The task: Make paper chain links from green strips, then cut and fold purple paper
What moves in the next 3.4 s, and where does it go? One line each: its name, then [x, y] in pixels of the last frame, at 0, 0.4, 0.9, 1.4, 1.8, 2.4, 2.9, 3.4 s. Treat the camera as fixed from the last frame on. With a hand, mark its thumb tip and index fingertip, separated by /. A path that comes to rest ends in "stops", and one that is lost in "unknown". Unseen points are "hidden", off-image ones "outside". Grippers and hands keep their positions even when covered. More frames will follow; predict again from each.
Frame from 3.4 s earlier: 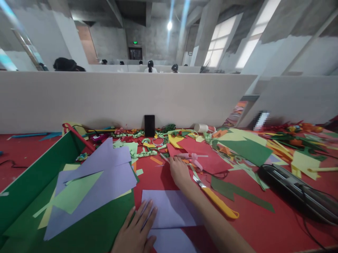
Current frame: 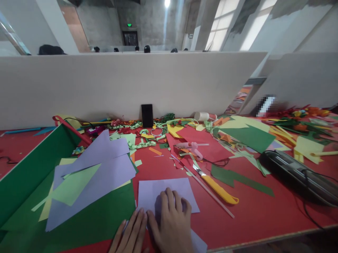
purple rectangular paper sheet: [165, 196] [165, 197] [165, 197] [163, 200] [154, 206] [158, 213] [161, 217] [155, 199]
left hand: [140, 235]/[146, 215] [137, 235]/[145, 215] [137, 232]/[145, 214] [141, 231]/[146, 213] [132, 228]/[123, 209] unknown
right hand: [153, 209]/[160, 194] [180, 205]/[187, 193] [171, 190]/[166, 179] [162, 189]/[158, 182] [166, 205]/[160, 209] unknown

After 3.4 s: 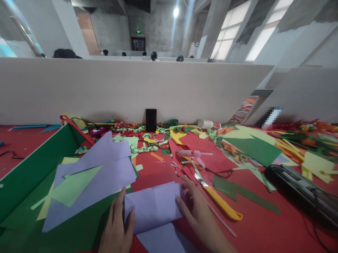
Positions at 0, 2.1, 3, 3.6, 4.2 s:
purple rectangular paper sheet: [154, 207] [150, 199] [156, 166] [160, 186] [158, 183]
angular purple paper scrap: [165, 240] [165, 226] [186, 194] stops
left hand: [130, 207]/[126, 188] [140, 223]/[152, 208] [144, 162]/[143, 165] [154, 185]/[148, 164] [165, 208]/[141, 163]
right hand: [180, 196]/[181, 179] [180, 242]/[172, 221] [164, 164]/[158, 161] [170, 164]/[164, 176] [156, 180]/[156, 168]

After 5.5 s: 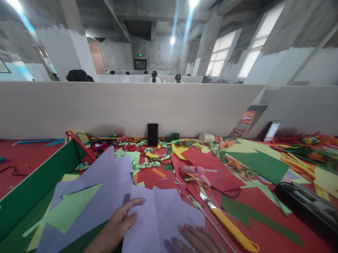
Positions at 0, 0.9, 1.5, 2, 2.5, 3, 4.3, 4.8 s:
purple rectangular paper sheet: [155, 223] [163, 221] [167, 217] [161, 190] [158, 193] [158, 201] [158, 204] [158, 205]
left hand: [142, 213]/[144, 198] outside/[164, 236] [168, 238]/[174, 225] [152, 180]/[150, 184] [150, 189]/[147, 187] [148, 186]/[149, 185] [151, 189]/[155, 190] [150, 188]/[152, 187]
right hand: outside/[176, 241] [183, 209]/[183, 194] [196, 232]/[186, 213] [171, 187]/[164, 183] [166, 187]/[163, 184] [168, 189]/[165, 192] [164, 191]/[166, 200] [166, 190]/[165, 194]

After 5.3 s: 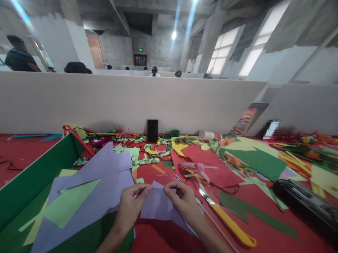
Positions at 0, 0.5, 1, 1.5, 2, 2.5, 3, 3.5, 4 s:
purple rectangular paper sheet: [157, 204] [156, 204] [152, 197] [157, 201] [154, 224] [143, 200] [145, 203] [153, 208] [149, 234]
left hand: [151, 185]/[153, 186] [152, 187]/[153, 188] [143, 178]/[144, 179] [151, 185]/[151, 177] [155, 194]/[151, 202] [139, 175]/[137, 182] [139, 175]/[142, 180] [142, 196]/[147, 189] [141, 215]/[150, 215]
right hand: [164, 187]/[164, 191] [162, 189]/[161, 192] [170, 182]/[169, 187] [163, 187]/[162, 193] [155, 195]/[156, 202] [169, 186]/[168, 194] [156, 211]/[149, 214] [184, 189]/[181, 178] [159, 234]/[154, 206]

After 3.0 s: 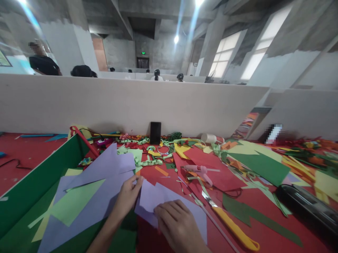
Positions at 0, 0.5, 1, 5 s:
purple rectangular paper sheet: [149, 204] [157, 209] [153, 235] [152, 221]
yellow-handled knife: [228, 222] [228, 222] [228, 222] [171, 225]
left hand: [144, 176]/[145, 181] [146, 197]/[151, 191] [145, 215]/[154, 216] [149, 207]/[163, 198]
right hand: [160, 212]/[153, 214] [187, 191]/[184, 180] [163, 234]/[158, 207] [179, 228]/[158, 203]

